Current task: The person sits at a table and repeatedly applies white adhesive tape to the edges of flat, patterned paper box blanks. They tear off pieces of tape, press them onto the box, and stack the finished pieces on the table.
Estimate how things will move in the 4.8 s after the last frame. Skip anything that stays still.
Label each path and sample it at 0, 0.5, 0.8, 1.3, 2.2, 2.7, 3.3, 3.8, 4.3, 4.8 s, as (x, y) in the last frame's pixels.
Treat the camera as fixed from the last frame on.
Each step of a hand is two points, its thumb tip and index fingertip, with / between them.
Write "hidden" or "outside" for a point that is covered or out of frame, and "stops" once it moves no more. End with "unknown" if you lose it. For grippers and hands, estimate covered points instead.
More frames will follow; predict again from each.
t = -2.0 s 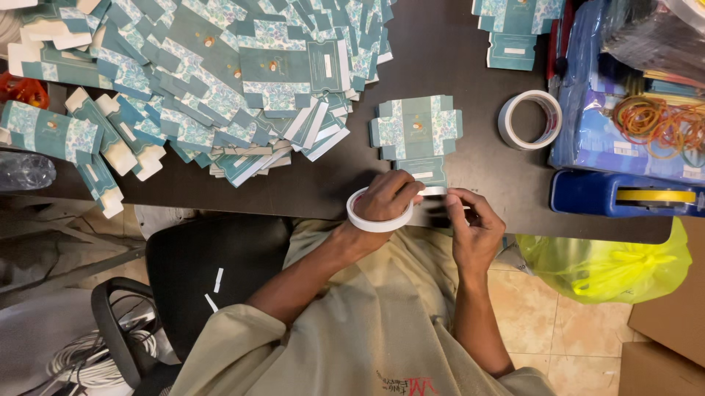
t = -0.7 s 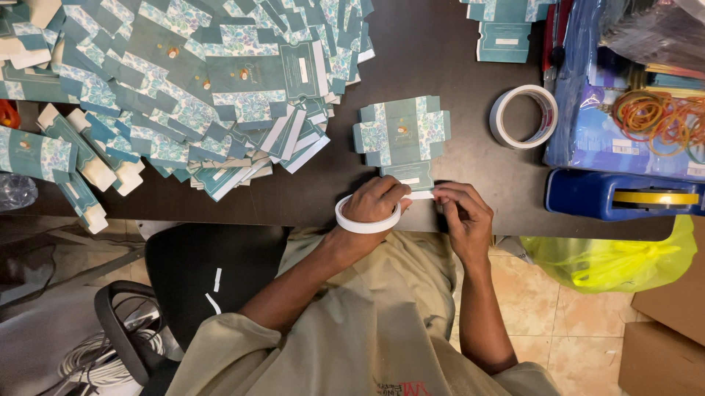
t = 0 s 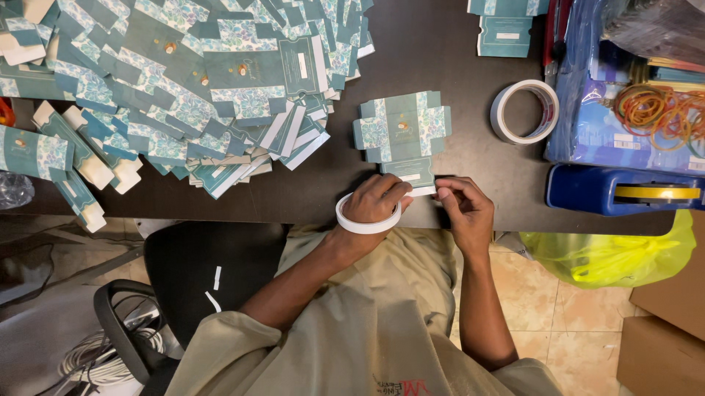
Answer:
narrow white tape roll: (368, 213) (368, 213) (369, 212) (368, 213) (348, 214) (348, 214) (350, 215) (351, 216) (346, 211) (347, 212)
left hand: (410, 196)/(409, 190) (411, 196)/(408, 189) (411, 197)/(408, 190) (411, 197)/(408, 191) (389, 191)/(401, 181) (389, 191)/(401, 181) (386, 190)/(401, 182) (388, 194)/(401, 182) (380, 194)/(400, 185) (378, 197)/(400, 185)
right hand: (442, 187)/(439, 182) (435, 189)/(437, 182) (437, 186)/(437, 181) (432, 187)/(438, 179) (432, 186)/(439, 180) (432, 186)/(439, 180) (399, 191)/(423, 166) (430, 187)/(430, 169) (392, 191)/(408, 164) (390, 189)/(408, 167)

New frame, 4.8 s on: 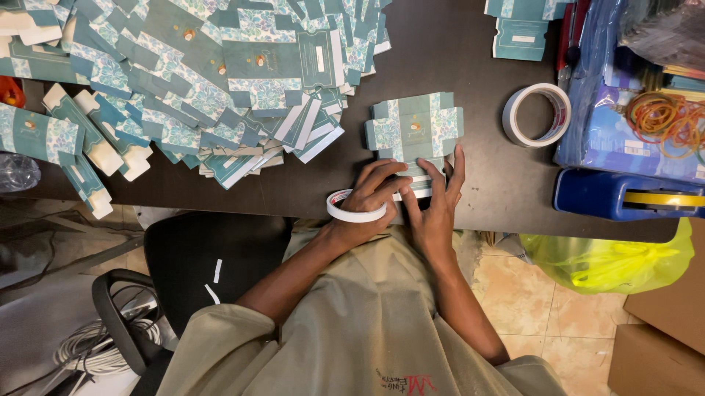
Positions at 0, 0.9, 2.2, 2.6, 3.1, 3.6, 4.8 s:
narrow white tape roll: (357, 206) (359, 212) (353, 217) (365, 232) (345, 241) (349, 248) (363, 225)
teal floral box blank: (415, 139) (415, 139) (422, 153) (450, 158) (418, 135) (369, 98) (304, 45)
left hand: (389, 193)/(412, 181) (387, 205)/(412, 178) (412, 187)/(400, 195) (425, 223)/(434, 207) (398, 223)/(402, 217) (405, 238)/(409, 235) (416, 219)/(413, 212)
right hand: (401, 185)/(419, 163) (402, 184)/(421, 159) (463, 187)/(461, 174) (457, 201)/(458, 196) (440, 180)/(448, 174) (412, 191)/(426, 143) (440, 208)/(450, 192)

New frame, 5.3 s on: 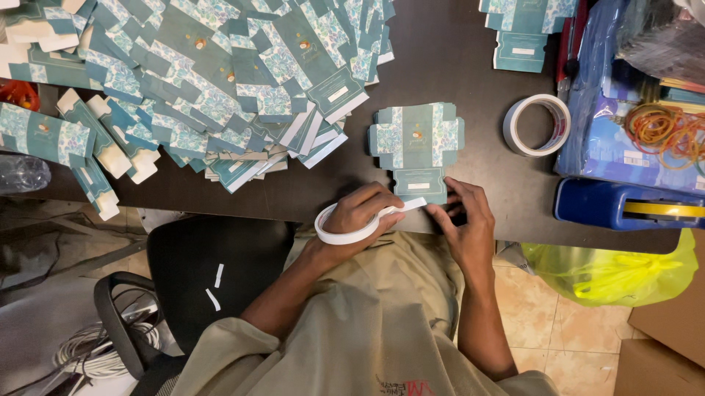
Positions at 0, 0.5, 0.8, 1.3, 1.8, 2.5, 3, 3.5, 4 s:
narrow white tape roll: (347, 223) (352, 224) (352, 226) (357, 225) (361, 225) (381, 216) stops
left hand: (400, 213)/(405, 205) (402, 202)/(401, 199) (400, 204)/(398, 202) (405, 209)/(406, 204) (409, 210)/(408, 206) (431, 205)/(425, 200) stops
right hand: (429, 206)/(450, 178) (437, 205)/(455, 182) (437, 206)/(451, 189) (437, 203)/(451, 192) (437, 201)/(450, 192) (435, 202)/(448, 193) (434, 201)/(448, 192) (452, 199)/(447, 193) (455, 195)/(447, 192)

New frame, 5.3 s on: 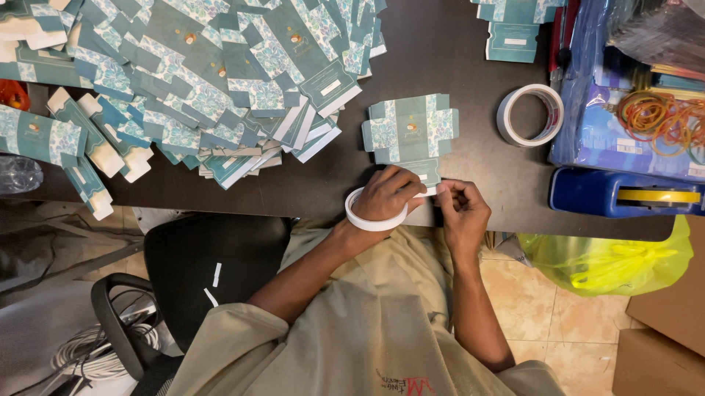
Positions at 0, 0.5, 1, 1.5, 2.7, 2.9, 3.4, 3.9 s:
narrow white tape roll: (376, 209) (349, 205) (349, 209) stops
left hand: (424, 200)/(420, 193) (392, 190)/(403, 185) (391, 190)/(404, 183) (389, 188)/(403, 183) (392, 192)/(403, 185) (391, 190)/(404, 182) (390, 191)/(407, 185) (382, 202)/(409, 184)
right hand: (442, 186)/(443, 183) (441, 186)/(445, 184) (442, 186)/(444, 184) (441, 186)/(444, 184) (395, 188)/(412, 167) (404, 187)/(408, 168) (393, 191)/(408, 167) (395, 188)/(408, 166)

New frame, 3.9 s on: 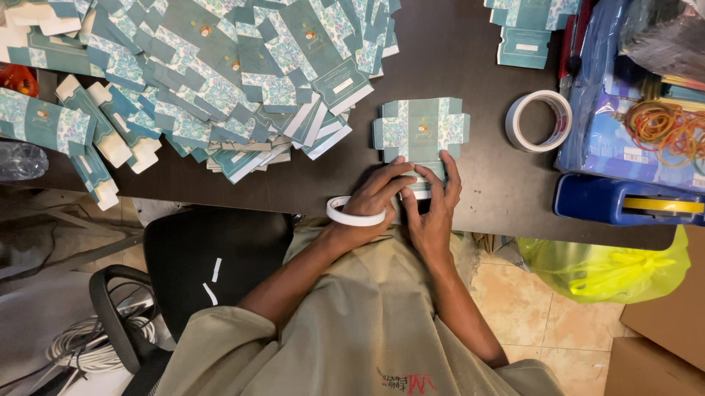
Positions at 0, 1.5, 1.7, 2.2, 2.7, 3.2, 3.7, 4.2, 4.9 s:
narrow white tape roll: (356, 210) (307, 203) (345, 220) (361, 219) (372, 219) (374, 212) (387, 207) stops
teal floral box blank: (423, 143) (278, 14) stops
left hand: (389, 201)/(416, 183) (346, 175)/(349, 139) (378, 218)/(408, 165) (398, 206)/(426, 177) (420, 217)/(427, 200) (424, 199)/(421, 194) (431, 196)/(426, 193) (434, 192)/(427, 192) (432, 202)/(428, 193)
right hand: (402, 187)/(416, 166) (460, 202)/(461, 191) (433, 210)/(429, 192) (412, 210)/(414, 201) (425, 210)/(430, 200) (456, 196)/(460, 190) (443, 196)/(451, 182) (445, 195)/(451, 184) (449, 189)/(450, 185)

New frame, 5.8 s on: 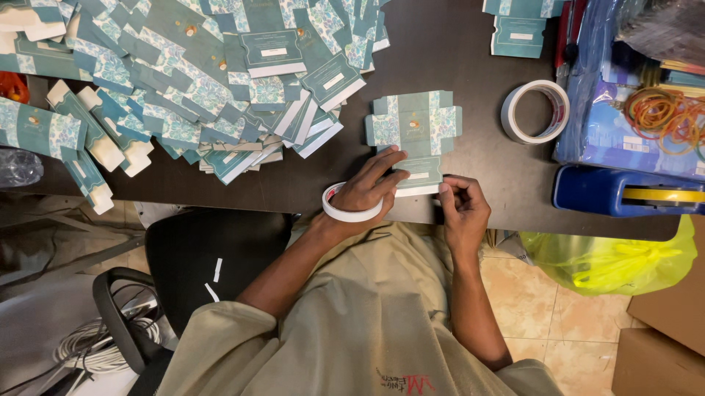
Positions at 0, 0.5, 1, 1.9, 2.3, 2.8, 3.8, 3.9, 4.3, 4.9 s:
narrow white tape roll: (352, 201) (353, 205) (354, 200) (358, 205) (358, 203) (358, 205) (364, 198) (364, 195) (364, 188) (368, 213)
teal floral box blank: (414, 136) (415, 137) (415, 136) (415, 137) (419, 138) (420, 140) (418, 141) (420, 143) (420, 145) (432, 148)
left hand: (393, 185)/(409, 175) (393, 187)/(409, 174) (395, 189)/(409, 174) (392, 186)/(410, 174) (390, 190)/(411, 176) (390, 194)/(412, 175) (411, 205)/(406, 181) (412, 205)/(405, 183) (410, 202)/(407, 185) (422, 201)/(426, 191)
right hand: (445, 183)/(448, 180) (441, 183)/(449, 173) (401, 187)/(421, 166) (397, 187)/(419, 166) (397, 188)/(418, 167) (398, 190)/(419, 168) (440, 191)/(437, 169) (451, 189)/(443, 169) (468, 189)/(458, 174) (446, 192)/(438, 192)

